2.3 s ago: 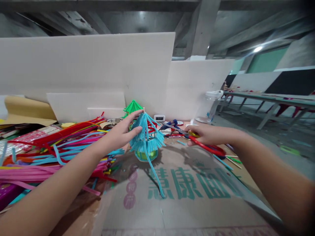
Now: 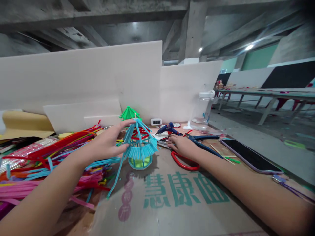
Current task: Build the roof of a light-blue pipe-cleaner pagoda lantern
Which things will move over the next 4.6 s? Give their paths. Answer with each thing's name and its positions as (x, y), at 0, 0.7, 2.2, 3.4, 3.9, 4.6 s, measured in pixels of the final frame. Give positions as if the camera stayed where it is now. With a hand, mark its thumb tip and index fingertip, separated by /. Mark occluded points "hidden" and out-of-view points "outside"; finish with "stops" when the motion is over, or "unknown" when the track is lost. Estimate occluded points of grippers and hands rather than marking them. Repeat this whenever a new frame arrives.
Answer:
light-blue pipe-cleaner pagoda lantern: (140, 144) (144, 148) (147, 145) (147, 145) (146, 146) (141, 149)
scissors with red and yellow handles: (178, 155) (178, 155) (178, 155) (178, 155) (182, 150) (188, 154)
long light-blue pipe cleaner: (118, 174) (137, 191) (145, 190) (145, 190) (143, 192) (148, 193)
left hand: (127, 144)/(135, 121) (139, 151)/(143, 123) (114, 133)/(116, 134) (137, 141)/(131, 141) (147, 117)/(148, 121) (140, 118)/(142, 121)
right hand: (168, 144)/(168, 142) (168, 143)/(167, 143) (167, 143)/(166, 145) (180, 155)/(172, 145) (180, 150)/(176, 142) (192, 167)/(184, 159)

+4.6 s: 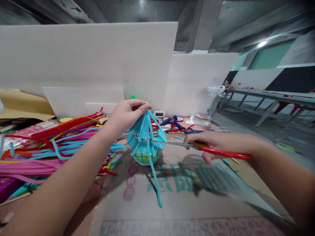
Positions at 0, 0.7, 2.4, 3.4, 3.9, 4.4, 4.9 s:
light-blue pipe-cleaner pagoda lantern: (146, 138) (149, 141) (141, 131) (144, 135) stops
scissors with red and yellow handles: (194, 146) (191, 149) hidden (174, 149) stops
dark-blue hot glue gun: (171, 121) (171, 121) (171, 121) (171, 121) (171, 121) (185, 100) (190, 115)
long light-blue pipe cleaner: (155, 178) (158, 188) (137, 189) stops
left hand: (151, 106)/(150, 110) (156, 109)/(155, 113) (141, 103)/(140, 106) (146, 112)/(146, 109) (147, 114)/(148, 109) (148, 118)/(149, 110) (153, 125)/(151, 114)
right hand: (198, 159)/(190, 151) (189, 161)/(185, 154) unknown

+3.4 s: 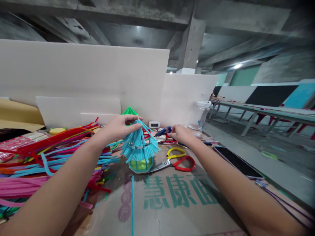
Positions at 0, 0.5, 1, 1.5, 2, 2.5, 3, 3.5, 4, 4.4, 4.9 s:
dark-blue hot glue gun: (166, 130) (166, 132) (177, 115) (180, 133) (181, 137) stops
left hand: (143, 125)/(143, 121) (144, 127)/(145, 122) (145, 131)/(146, 123) (150, 138)/(148, 127) (147, 129)/(148, 122) stops
right hand: (168, 133)/(171, 131) (167, 137)/(168, 134) (171, 121)/(171, 124) (172, 140)/(175, 139) (169, 145)/(171, 143) (167, 147)/(167, 141) (167, 146)/(168, 141) (166, 146)/(169, 142) (167, 146)/(167, 141) (167, 146)/(167, 141) (167, 148)/(167, 143)

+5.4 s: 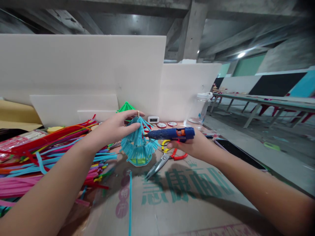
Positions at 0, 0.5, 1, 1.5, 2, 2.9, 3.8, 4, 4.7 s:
dark-blue hot glue gun: (171, 134) (173, 131) (172, 133) (172, 137) (171, 140) (170, 142) (169, 137) stops
right hand: (164, 146)/(160, 136) (163, 141)/(164, 136) (164, 144)/(161, 135) (165, 147)/(167, 142) (164, 151)/(167, 144) (164, 151)/(168, 143) (163, 148)/(161, 134) stops

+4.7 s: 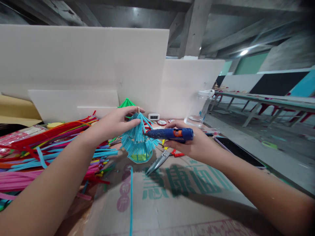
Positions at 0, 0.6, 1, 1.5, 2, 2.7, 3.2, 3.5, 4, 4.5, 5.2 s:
dark-blue hot glue gun: (171, 134) (171, 137) (170, 139) (170, 136) (171, 136) (171, 138) (170, 137) (170, 139) (169, 143) (172, 117) (164, 124)
right hand: (164, 144)/(164, 131) (164, 147)/(164, 137) (164, 149)/(164, 141) (164, 148)/(165, 136) (164, 145)/(165, 130) (165, 147)/(164, 134) (164, 147)/(165, 134) (164, 148)/(164, 136) (166, 153)/(162, 139) (169, 122)/(171, 122) (175, 115)/(175, 112)

